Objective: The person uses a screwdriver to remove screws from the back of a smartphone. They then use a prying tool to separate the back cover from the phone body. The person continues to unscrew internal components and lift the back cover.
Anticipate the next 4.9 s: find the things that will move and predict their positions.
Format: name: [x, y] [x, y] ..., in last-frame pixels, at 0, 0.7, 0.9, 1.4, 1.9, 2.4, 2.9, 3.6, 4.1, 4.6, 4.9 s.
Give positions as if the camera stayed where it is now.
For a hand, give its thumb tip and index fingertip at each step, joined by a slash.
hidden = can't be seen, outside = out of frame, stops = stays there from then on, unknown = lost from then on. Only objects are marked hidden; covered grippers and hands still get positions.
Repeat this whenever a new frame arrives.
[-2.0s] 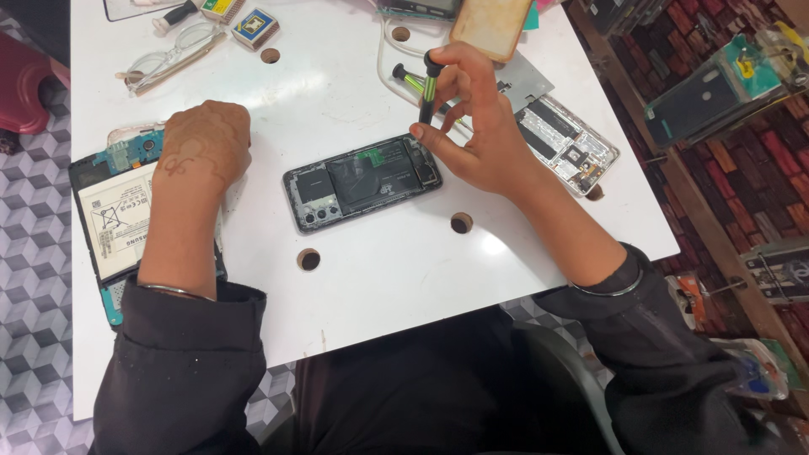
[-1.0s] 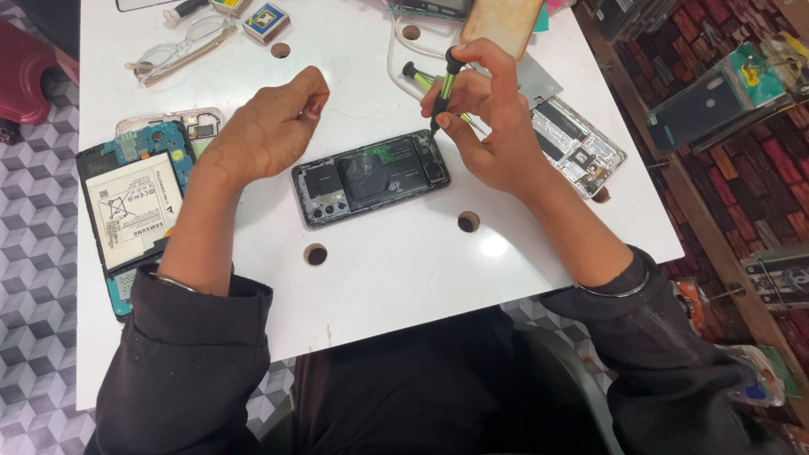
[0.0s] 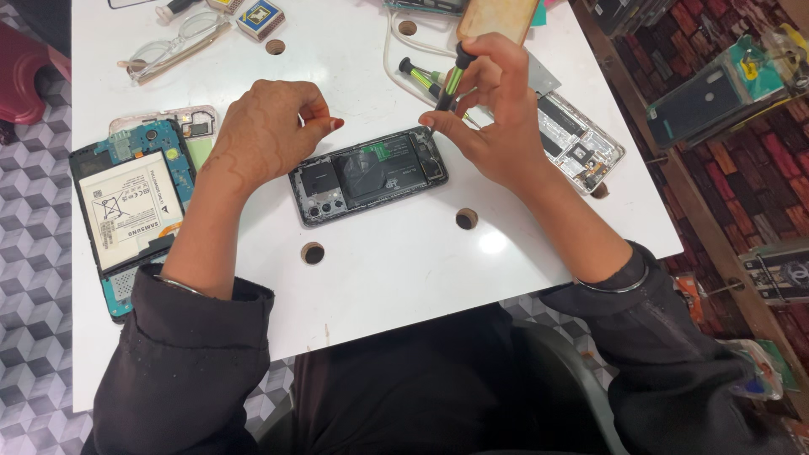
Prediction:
black smartphone with exposed back: [368, 176] [368, 176] [368, 176] [368, 176] [368, 176] [398, 178] [402, 187] [397, 186] stops
black and green precision screwdriver: [450, 86] [469, 122] [470, 133] [475, 140] [457, 124] [427, 160] [395, 150] [369, 139] [370, 137] [373, 142] [372, 148]
left hand: [335, 124]/[320, 125] [421, 146]/[415, 138] [422, 147]/[418, 138] [421, 155]/[416, 155] [313, 148]/[295, 132] [327, 181]/[316, 161] [330, 174]/[329, 168] [319, 171]/[333, 166] [315, 165]/[327, 156] [329, 163]/[329, 155] [330, 165]/[330, 156]
right hand: [422, 117]/[472, 47] [424, 150]/[434, 91] [421, 151]/[424, 125] [422, 149]/[425, 141] [421, 125]/[426, 122] [399, 179]/[394, 170] [384, 185]/[386, 182] [354, 165]/[346, 160] [358, 164]/[350, 159] [364, 166]/[357, 160] [356, 167]/[361, 157]

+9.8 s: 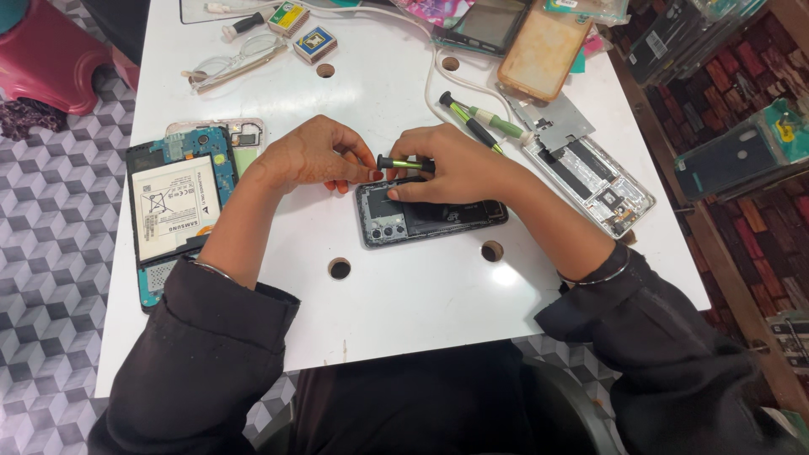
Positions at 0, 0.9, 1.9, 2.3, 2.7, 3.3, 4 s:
black smartphone with exposed back: [431, 207] [430, 207] [431, 208] [434, 203] [426, 174] [417, 128] [409, 119]
black and green precision screwdriver: [412, 164] [401, 164] [413, 175] [425, 168] [426, 155] [456, 96] [476, 73]
left hand: [374, 181]/[368, 172] [374, 180]/[369, 173] [375, 180]/[369, 173] [374, 160]/[369, 168] [371, 147]/[367, 160] [373, 130]/[360, 124] [357, 100]/[348, 121]
right hand: [396, 198]/[402, 173] [404, 178]/[397, 164] [427, 252]/[394, 177] [449, 250]/[401, 162] [430, 199]/[413, 160] [417, 107]/[441, 85] [442, 74]/[458, 62]

